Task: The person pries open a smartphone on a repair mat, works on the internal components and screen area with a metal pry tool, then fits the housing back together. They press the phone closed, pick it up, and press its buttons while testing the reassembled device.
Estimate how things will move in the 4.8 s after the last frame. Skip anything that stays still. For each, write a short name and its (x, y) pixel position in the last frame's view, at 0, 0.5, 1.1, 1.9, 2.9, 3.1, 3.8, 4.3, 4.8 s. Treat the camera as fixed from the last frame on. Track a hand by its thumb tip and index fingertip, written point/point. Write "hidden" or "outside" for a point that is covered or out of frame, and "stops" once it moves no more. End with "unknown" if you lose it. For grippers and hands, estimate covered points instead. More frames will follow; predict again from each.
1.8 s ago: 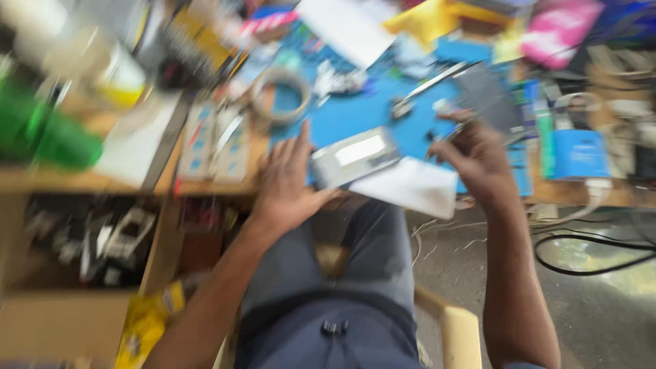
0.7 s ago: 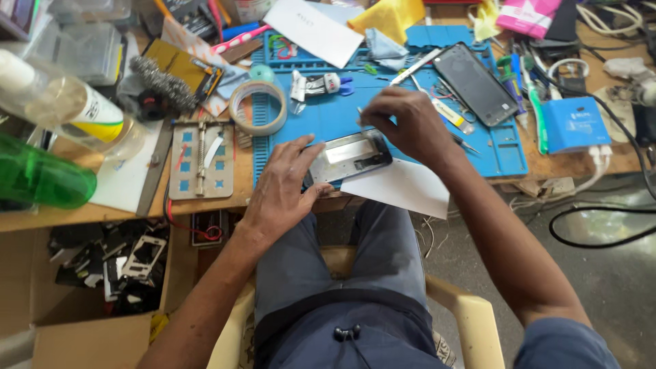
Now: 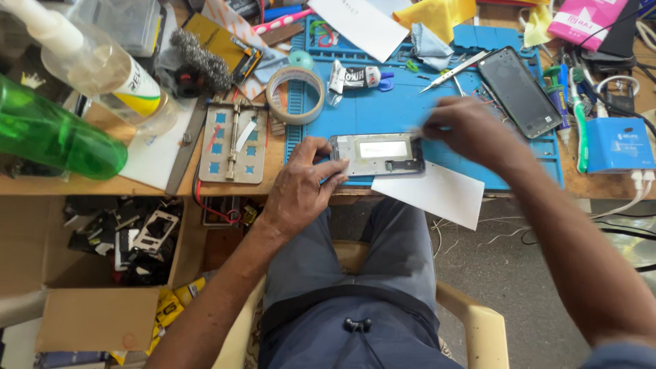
smartphone body with silver inner frame: (377, 155) (377, 148) (374, 154) (403, 175) (389, 146) stops
black phone screen with yellow backing: (220, 48) (220, 48) (220, 48) (220, 48) (220, 48) (220, 48) (220, 48) (228, 36) (315, 47)
blank white rectangular sheet: (436, 193) (436, 193) (416, 192) (402, 165) stops
small crumpled grey rag: (418, 133) (424, 157) (433, 190) hidden (500, 161) stops
left hand: (345, 180)/(346, 156) (333, 187)/(327, 124) (337, 190)/(342, 141) (339, 209)/(346, 158) (340, 171)/(344, 156) (319, 202)/(315, 177) (250, 226)/(224, 200) (240, 240)/(212, 207) (290, 57)/(280, 33)
right hand: (417, 133)/(416, 130) (349, 189)/(329, 176) (454, 215)/(439, 193) (464, 185)/(479, 160) (501, 219)/(503, 208) (479, 227)/(478, 214) (242, 70)/(228, 16) (252, 76)/(252, 22) (350, 117)/(362, 11)

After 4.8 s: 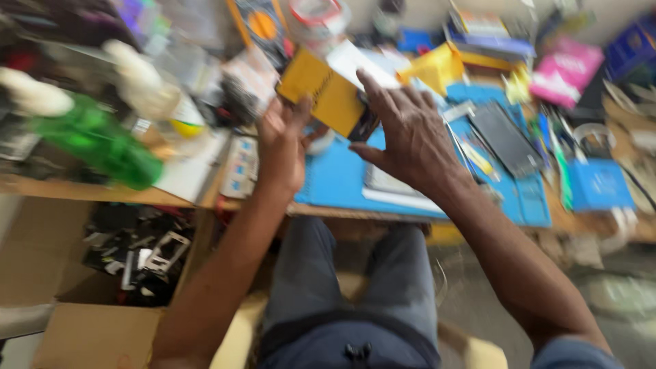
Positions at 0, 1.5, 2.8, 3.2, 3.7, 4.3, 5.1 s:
smartphone body with silver inner frame: (392, 179) (425, 208) (393, 174) (390, 173) (390, 174) (394, 181) (394, 183)
black phone screen with yellow backing: (328, 95) (561, 197) (424, 161) (421, 163) stops
left hand: (307, 103)/(301, 85) (390, 205)/(403, 168) (386, 207)/(405, 184) (388, 208)/(407, 186) (391, 208)/(408, 190) (386, 204)/(409, 176) (387, 204)/(410, 181)
right hand: (355, 153)/(366, 71) (527, 223)/(572, 208) (425, 207)/(454, 154) (424, 207)/(451, 154) unknown

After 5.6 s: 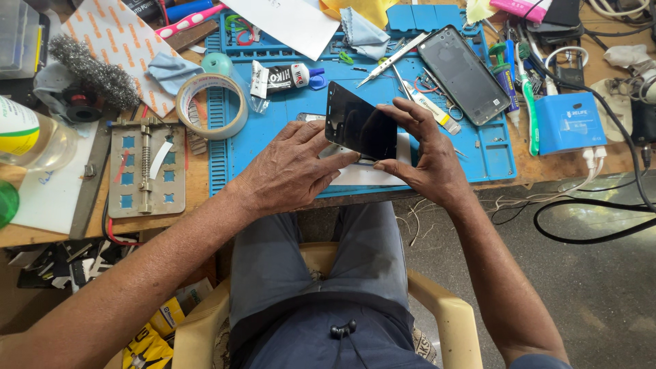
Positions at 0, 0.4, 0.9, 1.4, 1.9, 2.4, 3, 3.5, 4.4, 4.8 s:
smartphone body with silver inner frame: (338, 146) (340, 148) (338, 150) (345, 156) (341, 149) (338, 151) (342, 151) (349, 142) (297, 129) (298, 124)
black phone screen with yellow backing: (361, 122) (359, 124) (357, 124) (356, 126) (356, 126) (357, 125) (354, 122) (349, 136) (297, 128) (298, 123)
left hand: (335, 175)/(357, 154) (333, 177)/(350, 150) (335, 178)/(354, 157) (334, 180)/(349, 148) (335, 179)/(354, 149) (334, 177)/(355, 158) (325, 163)/(334, 138) (272, 171)/(264, 128) (234, 101)/(303, 77) (237, 83)/(312, 68)

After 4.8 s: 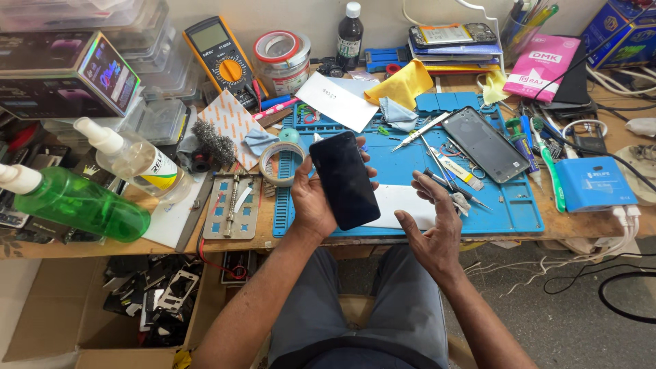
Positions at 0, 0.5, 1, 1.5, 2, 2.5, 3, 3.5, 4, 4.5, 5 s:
smartphone body with silver inner frame: (344, 180) (346, 170) (357, 173) (357, 173) (361, 143) (362, 153) (363, 156) (363, 154) (359, 151) (344, 142) (346, 142)
black phone screen with yellow backing: (344, 179) (346, 169) (357, 173) (357, 172) (361, 142) (362, 152) (363, 155) (363, 153) (359, 150) (344, 141) (346, 142)
left hand: (302, 151)/(356, 140) (311, 133)/(367, 133) (324, 136)/(375, 134) (332, 138)/(372, 135) (343, 109)/(381, 102) (337, 124)/(376, 119) (339, 125)/(379, 120) (342, 127)/(380, 126) (336, 123)/(374, 125) (317, 119)/(356, 109) (319, 120)/(357, 117)
right hand: (394, 211)/(419, 175) (396, 208)/(420, 174) (393, 197)/(414, 163) (397, 196)/(417, 163) (400, 196)/(423, 165) (404, 201)/(427, 170) (413, 186)/(432, 156) (404, 138)/(417, 110) (399, 173)/(411, 146) (466, 201)/(474, 190) (449, 190)/(462, 174)

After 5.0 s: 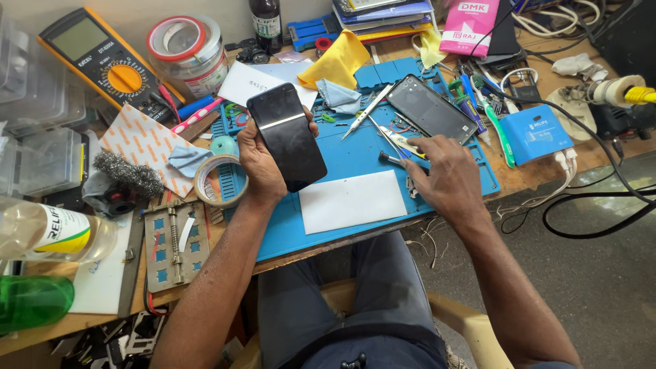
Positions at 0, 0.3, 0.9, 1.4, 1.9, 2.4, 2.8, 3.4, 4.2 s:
smartphone body with silver inner frame: (287, 137) (291, 138) (294, 141) (297, 141) stops
black phone screen with yellow backing: (287, 137) (291, 138) (294, 140) (297, 141) stops
left hand: (249, 118)/(293, 106) (256, 116)/(296, 106) (261, 118)/(301, 109) (266, 119)/(306, 109) (266, 120)/(305, 109) (265, 121)/(304, 113) (266, 119)/(305, 111) (266, 121)/(307, 116) (266, 123)/(305, 118)
right hand: (403, 164)/(413, 144) (401, 175)/(408, 154) (388, 176)/(395, 156) stops

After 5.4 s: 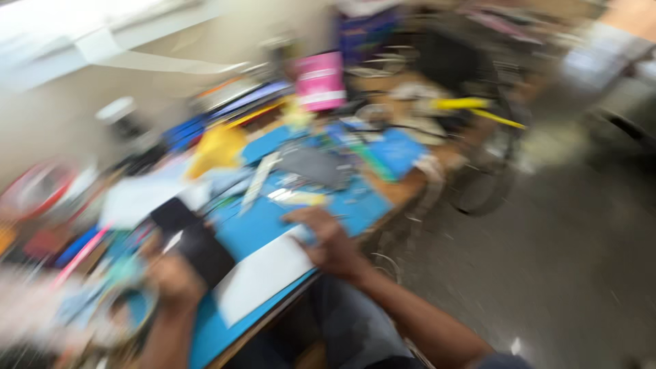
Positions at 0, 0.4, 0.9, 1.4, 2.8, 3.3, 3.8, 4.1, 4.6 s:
smartphone body with silver inner frame: (193, 244) (197, 231) (231, 248) (237, 254) (207, 273) (193, 277) (193, 276) (190, 275) (247, 267)
black phone screen with yellow backing: (193, 243) (197, 229) (231, 247) (237, 253) (206, 272) (193, 276) (193, 275) (191, 274) (247, 266)
white charging cable: (426, 207) (426, 207) (426, 207) (426, 207) (426, 207) (423, 212) (408, 227) (408, 262) (413, 234)
left hand: (144, 235)/(174, 216) (211, 194)/(232, 202) (184, 240)/(218, 207) (192, 260)/(233, 225) (166, 279)/(197, 242) (167, 270)/(183, 242) (166, 280)/(188, 246) (162, 280)/(189, 250) (207, 268)/(241, 230)
right hand: (289, 240)/(287, 221) (270, 253)/(270, 229) (266, 278)/(257, 276) (270, 283)/(261, 277) (332, 189)/(331, 174) (412, 214)/(411, 210) (403, 223)/(403, 216) (397, 270)/(396, 271) (428, 218)/(420, 228)

